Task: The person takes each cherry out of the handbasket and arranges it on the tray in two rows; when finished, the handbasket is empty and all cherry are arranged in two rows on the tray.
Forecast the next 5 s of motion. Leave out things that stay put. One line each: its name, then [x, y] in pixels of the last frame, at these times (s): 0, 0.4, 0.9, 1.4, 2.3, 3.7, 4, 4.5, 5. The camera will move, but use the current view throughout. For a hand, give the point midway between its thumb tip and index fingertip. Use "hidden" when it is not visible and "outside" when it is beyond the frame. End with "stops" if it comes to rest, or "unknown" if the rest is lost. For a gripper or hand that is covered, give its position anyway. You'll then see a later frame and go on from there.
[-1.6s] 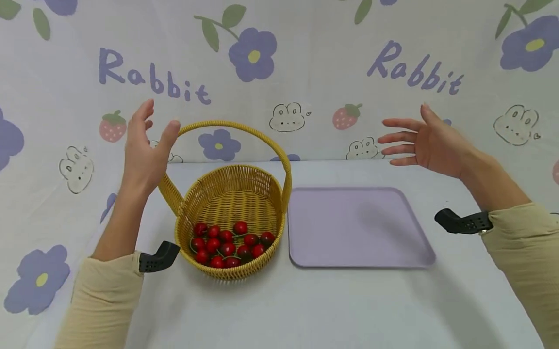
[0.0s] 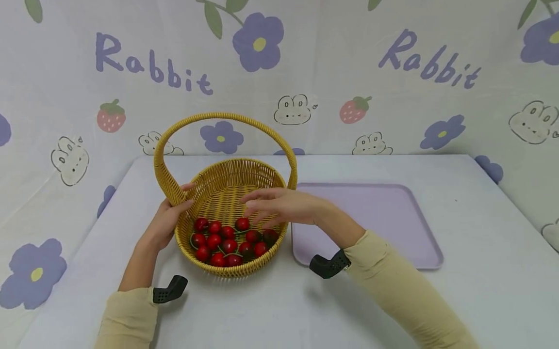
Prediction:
red cherry: [242, 224] [242, 224] [242, 224] [242, 221] [239, 208] [323, 200] [315, 201] [309, 205] [311, 205]
right hand: [254, 202] [242, 200] [244, 213] [244, 218] [244, 206] [324, 194] [316, 196] [311, 200] [312, 199]

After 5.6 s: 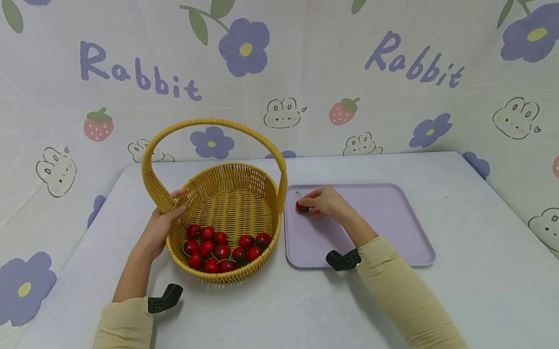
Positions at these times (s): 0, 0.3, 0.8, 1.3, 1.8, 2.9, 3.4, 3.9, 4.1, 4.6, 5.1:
red cherry: [245, 240] [245, 240] [245, 240] [245, 240] [245, 240] [245, 240] [243, 240] [239, 234] [236, 228] [230, 225] [236, 225]
right hand: [304, 201] [304, 201] [311, 191] [312, 192] [285, 209] [239, 227] [247, 235] [242, 228] [240, 223] [236, 218] [242, 220]

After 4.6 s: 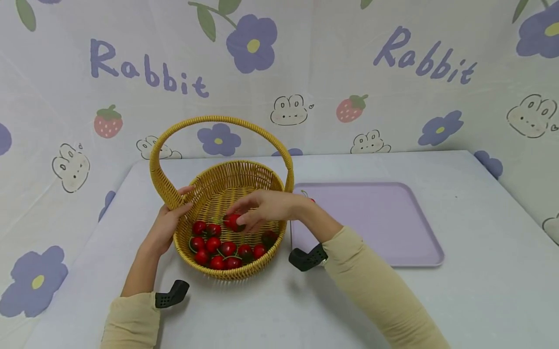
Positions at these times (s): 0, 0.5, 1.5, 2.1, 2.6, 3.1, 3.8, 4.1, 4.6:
red cherry: [236, 222] [242, 222] [240, 227] [240, 227] [239, 228] [236, 225] [237, 211] [246, 213] [274, 211]
right hand: [242, 215] [248, 217] [243, 207] [243, 209] [245, 222] [242, 218] [241, 210] [250, 210] [276, 208]

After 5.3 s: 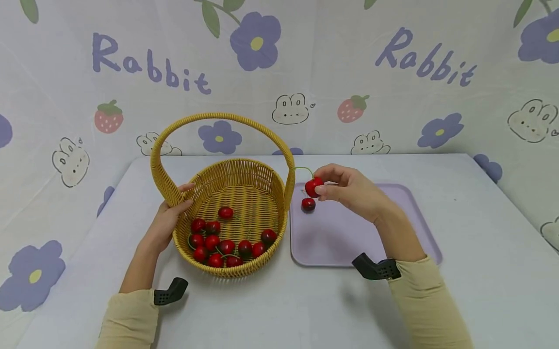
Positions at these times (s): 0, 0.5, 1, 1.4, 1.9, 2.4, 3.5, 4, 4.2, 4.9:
red cherry: [314, 187] [322, 186] [323, 198] stops
right hand: [317, 185] [324, 183] [325, 194] [323, 197] [323, 198] [324, 197] [329, 190] [299, 210] [281, 213] [246, 219]

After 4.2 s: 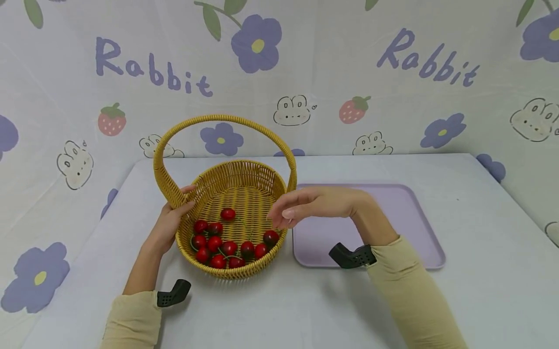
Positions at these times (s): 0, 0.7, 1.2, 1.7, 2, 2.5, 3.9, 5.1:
red cherry: [271, 238] [271, 238] [271, 238] [270, 238] [262, 234] [249, 222] [333, 188] [341, 206]
right hand: [283, 215] [248, 220] [253, 226] [267, 239] [256, 231] [251, 218] [332, 182] [341, 199]

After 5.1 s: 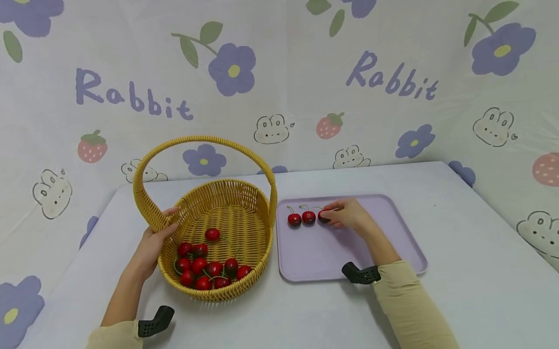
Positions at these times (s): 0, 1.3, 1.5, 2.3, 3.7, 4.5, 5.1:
right hand: [323, 209] [324, 207] [323, 207] [323, 207] [325, 188] [284, 210] [236, 207]

